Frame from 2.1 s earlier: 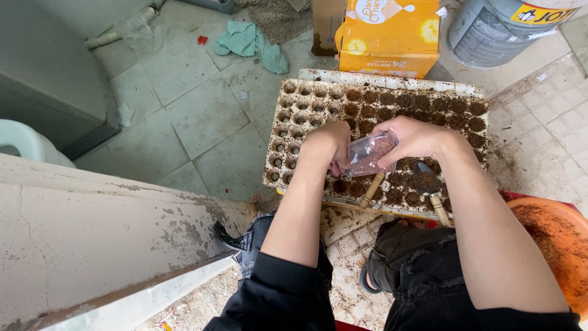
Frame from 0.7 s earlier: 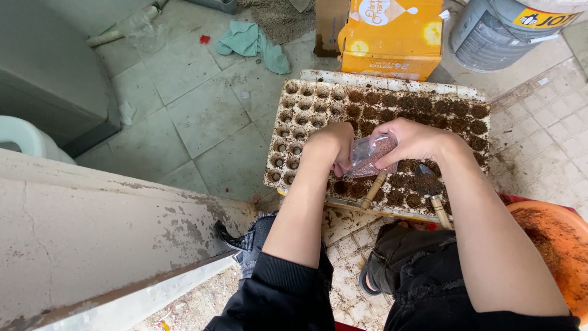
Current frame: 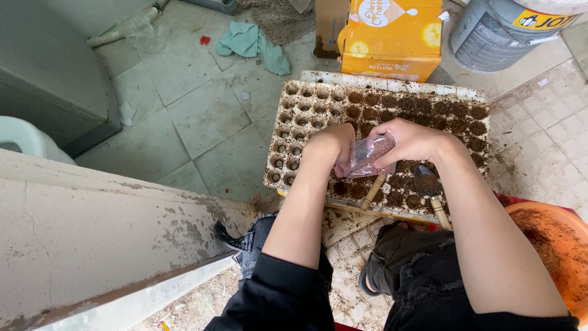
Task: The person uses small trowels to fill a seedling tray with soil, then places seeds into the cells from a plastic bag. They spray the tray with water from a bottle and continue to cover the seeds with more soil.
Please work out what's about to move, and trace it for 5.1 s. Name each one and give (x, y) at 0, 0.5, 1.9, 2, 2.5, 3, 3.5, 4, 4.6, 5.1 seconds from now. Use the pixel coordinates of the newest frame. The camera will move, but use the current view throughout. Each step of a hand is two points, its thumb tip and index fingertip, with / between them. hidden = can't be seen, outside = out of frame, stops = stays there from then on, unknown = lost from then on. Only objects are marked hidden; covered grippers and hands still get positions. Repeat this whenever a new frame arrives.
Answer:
small clear plastic bag of seeds: (370, 155) (372, 153) (373, 150) (372, 150) (372, 150) (372, 150) (373, 149) (379, 141) (384, 133) (387, 126)
left hand: (349, 170)/(349, 166) (348, 164)/(351, 162) (347, 162)/(352, 158) (347, 163)/(353, 157) (351, 167)/(356, 154) (350, 165)/(355, 156) (353, 163)/(357, 155) (357, 148)/(363, 138) (358, 131)/(369, 135) (363, 129)/(372, 134)
right hand: (373, 171)/(364, 144) (376, 163)/(367, 139) (376, 160)/(367, 136) (377, 159)/(368, 135) (378, 160)/(369, 137) (378, 161)/(369, 138) (379, 161)/(370, 137) (381, 153)/(375, 129) (384, 143)/(383, 124) (387, 136)/(384, 119)

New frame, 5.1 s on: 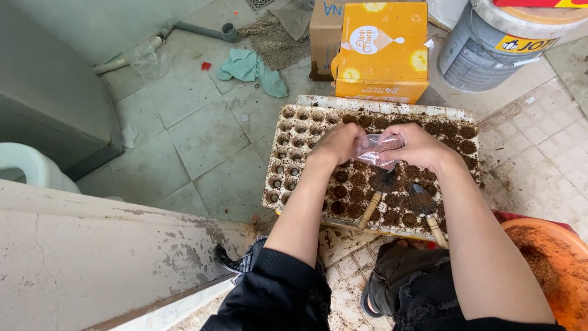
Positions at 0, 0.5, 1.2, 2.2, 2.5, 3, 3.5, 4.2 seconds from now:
small clear plastic bag of seeds: (379, 149) (378, 143) (379, 141) (378, 141) (378, 141) (376, 139) (378, 139) (378, 128)
left hand: (355, 152)/(364, 156) (361, 135)/(366, 146) (361, 133)/(365, 146) (359, 133)/(362, 146) (360, 135)/(365, 146) (359, 131)/(363, 142) (361, 131)/(367, 140) (368, 114)/(378, 120)
right hand: (379, 158)/(376, 142) (379, 153)/(377, 138) (383, 151)/(380, 135) (385, 150)/(381, 136) (383, 150)/(379, 136) (382, 147)/(380, 133) (384, 147)/(380, 132) (381, 138)/(381, 124)

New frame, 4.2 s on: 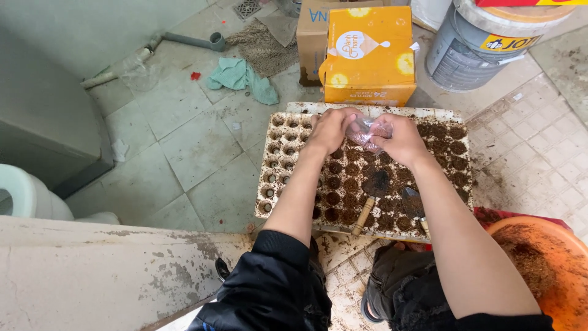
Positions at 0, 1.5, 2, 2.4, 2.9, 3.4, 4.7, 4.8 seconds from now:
small clear plastic bag of seeds: (367, 131) (361, 129) (361, 116) (359, 115) (360, 116) (362, 116) outside outside
left hand: (356, 118)/(367, 124) (350, 121)/(354, 118) (349, 106)/(353, 102) (347, 108)/(352, 110) (346, 111)/(346, 116) (353, 104)/(355, 106) unknown
right hand: (371, 141)/(371, 127) (368, 135)/(366, 123) (365, 126)/(364, 115) (366, 124)/(363, 116) (365, 125)/(363, 116) (364, 126)/(365, 118) outside outside

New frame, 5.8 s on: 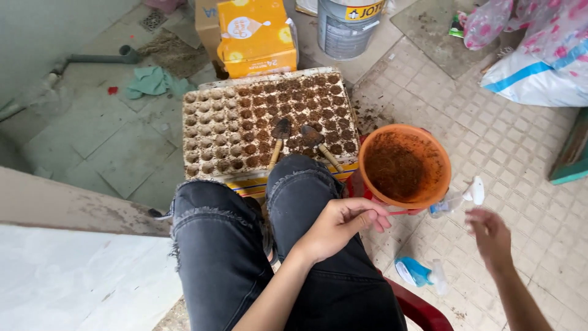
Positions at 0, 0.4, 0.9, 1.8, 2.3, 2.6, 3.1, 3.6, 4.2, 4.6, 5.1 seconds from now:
blue spray bottle with translucent trigger head: (419, 273) (418, 283) (463, 298) (240, 214) (245, 203) (237, 181) (229, 178) stops
left hand: (376, 213)/(390, 214) (370, 221)/(383, 219) (392, 276)/(394, 232) (182, 160)/(194, 174) (136, 50)/(164, 69) (134, 64)/(150, 74) (173, 91)/(172, 94) (182, 94)/(181, 96) (186, 95)/(183, 98) (186, 98)/(182, 97) (188, 100)/(185, 102)
right hand: (473, 219)/(470, 214) (423, 275)/(433, 275) (475, 243)/(488, 235) (249, 157)/(248, 154) (245, 186)/(252, 198) (246, 180)/(251, 188) (245, 179)/(248, 192) (241, 176)/(246, 190) (239, 173)/(241, 185) (239, 173)/(243, 187) (235, 171)/(239, 181)

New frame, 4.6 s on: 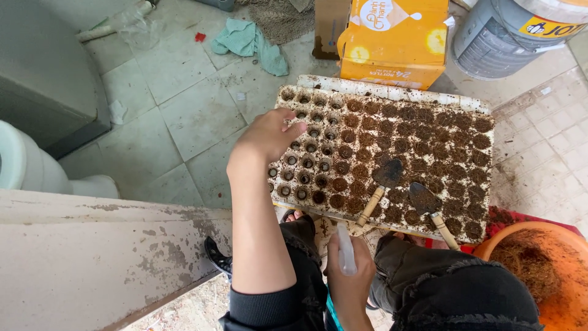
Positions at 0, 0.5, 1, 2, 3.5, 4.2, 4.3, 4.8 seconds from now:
left hand: (304, 124)/(294, 112) (305, 126)/(296, 118) (307, 126)/(296, 114) (296, 119)/(309, 97) (305, 133)/(297, 112) stops
right hand: (335, 236)/(335, 255) (332, 235)/(332, 246) (334, 229)/(332, 245) (338, 231)/(333, 251) (340, 230)/(340, 241) (337, 231)/(343, 231) (339, 231)/(339, 238) (339, 232)/(339, 244)

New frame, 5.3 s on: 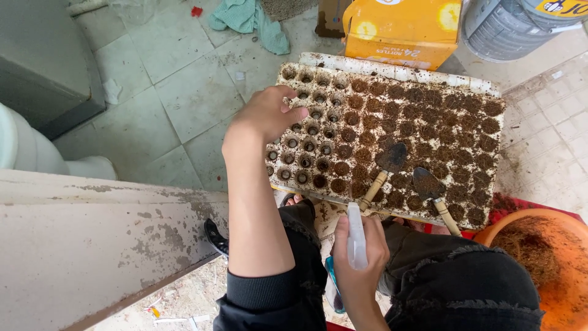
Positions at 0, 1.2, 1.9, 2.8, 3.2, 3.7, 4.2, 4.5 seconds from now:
blue spray bottle with translucent trigger head: (346, 266) (351, 269) (351, 267) (351, 266) (352, 262) (378, 251) (397, 193) (399, 183)
right hand: (342, 217)/(341, 235) (351, 217)/(351, 236) (356, 214)/(346, 235) (353, 218)/(350, 232) (352, 216)/(353, 219) (386, 182)/(396, 165) (380, 99)/(383, 121) (383, 93)/(384, 113)

